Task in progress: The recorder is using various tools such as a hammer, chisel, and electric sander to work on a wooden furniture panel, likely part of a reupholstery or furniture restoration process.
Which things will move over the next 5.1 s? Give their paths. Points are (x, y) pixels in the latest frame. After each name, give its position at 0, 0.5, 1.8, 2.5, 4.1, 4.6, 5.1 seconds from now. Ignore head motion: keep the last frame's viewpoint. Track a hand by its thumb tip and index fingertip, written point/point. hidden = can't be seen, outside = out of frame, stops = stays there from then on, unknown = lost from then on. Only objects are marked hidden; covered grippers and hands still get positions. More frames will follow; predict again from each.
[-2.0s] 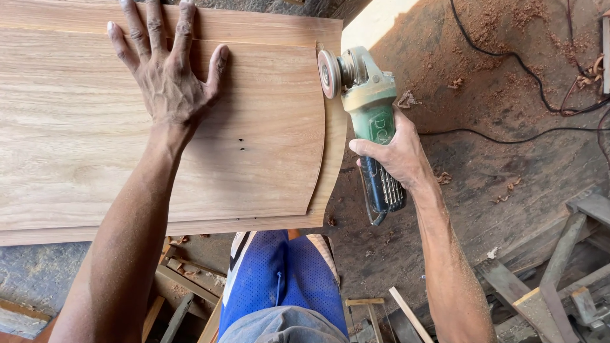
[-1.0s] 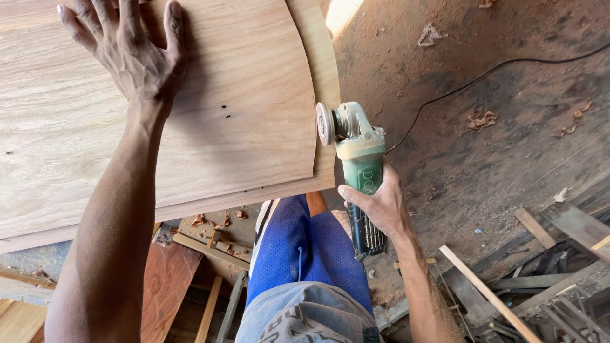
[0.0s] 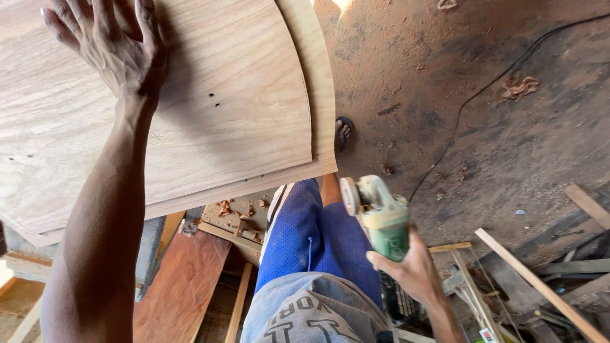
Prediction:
green angle grinder with sanding disc: (388, 238) (431, 244) (396, 141) (305, 60) (348, 190) (365, 223) (452, 232)
left hand: (145, 1)/outside (262, 103)/(307, 101) (120, 25)/outside (136, 34)/(90, 5) unknown
right hand: (372, 257)/(384, 228) (412, 252)/(422, 235) (371, 164)/(382, 140) (284, 94)/(302, 55) (326, 208)/(340, 191) (347, 246)/(364, 213) (440, 247)/(423, 223)

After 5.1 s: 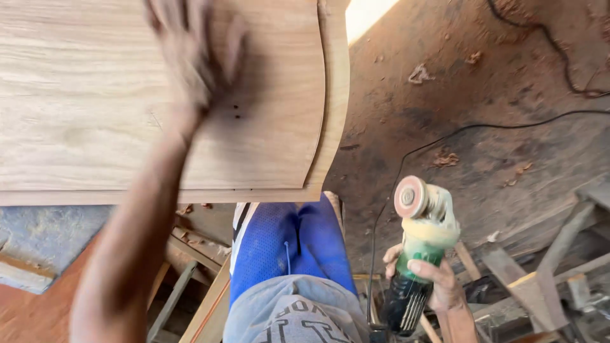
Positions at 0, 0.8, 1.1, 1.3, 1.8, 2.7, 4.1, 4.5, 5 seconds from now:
green angle grinder with sanding disc: (421, 252) (459, 153) (350, 184) (325, 201) (310, 211) (328, 169) (342, 159) (337, 145) (348, 112)
right hand: (414, 262)/(396, 242) (396, 209)/(397, 179) (309, 239)/(301, 209) (293, 254)/(278, 225) (279, 255)/(258, 226) (289, 221)/(276, 194) (312, 207)/(293, 174) (308, 198)/(285, 163) (310, 175)/(295, 138)

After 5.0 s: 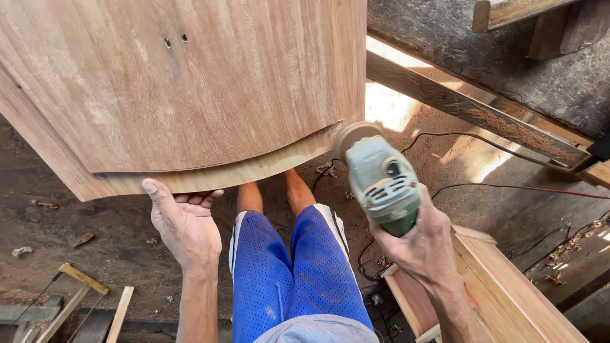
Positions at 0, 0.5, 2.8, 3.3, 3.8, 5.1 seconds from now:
green angle grinder with sanding disc: (384, 187) (435, 226) (577, 106) stops
pale curved wooden rail: hidden outside outside outside (292, 272) (281, 202)
left hand: (147, 188)/(178, 173) (397, 298)/(404, 280) unknown
right hand: (374, 218)/(398, 182) (472, 238)/(455, 217) outside (592, 146)/(598, 150) (385, 315)/(384, 281) (240, 106)/(222, 30)

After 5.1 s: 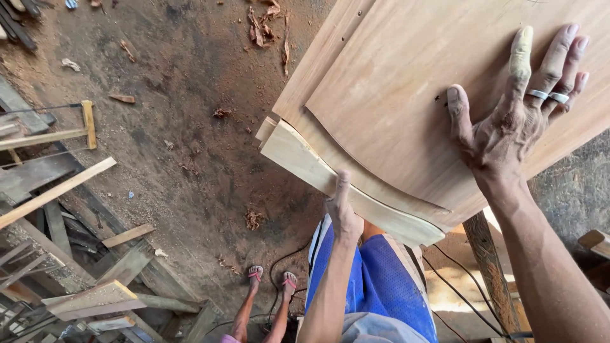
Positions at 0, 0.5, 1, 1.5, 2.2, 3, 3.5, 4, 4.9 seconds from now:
pale curved wooden rail: (348, 191) (346, 177) (343, 174) (358, 161) (382, 196) (415, 195) (424, 231) (364, 195) (359, 196)
left hand: (346, 176)/(345, 169) (360, 157)/(345, 148) (325, 165)/(327, 139) (286, 166)/(305, 132) (245, 172)/(273, 155) (425, 187)/(421, 177) (434, 218)/(430, 213) (346, 185)/(360, 181) (352, 185)/(353, 174)
right hand: (455, 96)/(525, 34) (464, 73)/(543, 16) (541, 62)/(592, 39) (574, 56)/outside (591, 103)/outside unknown

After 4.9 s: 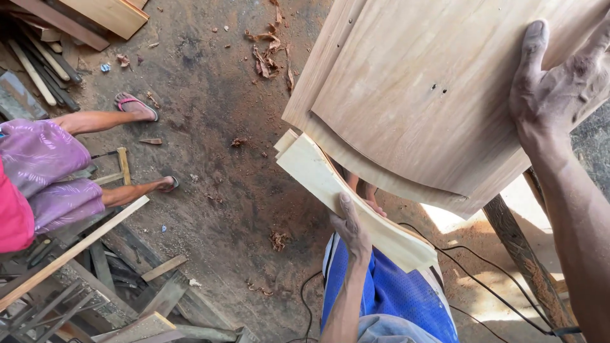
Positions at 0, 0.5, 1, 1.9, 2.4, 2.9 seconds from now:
pale curved wooden rail: (355, 208) (379, 212) (353, 181) (330, 181) (310, 185) (324, 195)
left hand: (345, 194)/(348, 187) (371, 194)/(385, 201) (354, 171)/(355, 173) (348, 172)/(342, 167) (346, 171)/(332, 167) (339, 174)/(336, 167)

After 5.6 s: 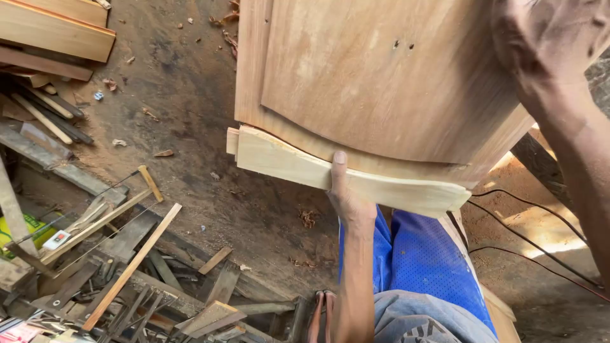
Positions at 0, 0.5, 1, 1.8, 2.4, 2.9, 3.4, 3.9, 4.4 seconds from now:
pale curved wooden rail: (345, 181) (332, 182) (350, 187) (344, 229) (401, 238) (391, 236) (396, 244) (395, 246) (377, 239)
left hand: (340, 160)/(334, 148) (334, 167)/(335, 153) (348, 172)/(360, 166) (312, 232)/(303, 213) (542, 169)/(581, 124) (519, 178)/(562, 148) (524, 186)/(563, 153) unknown

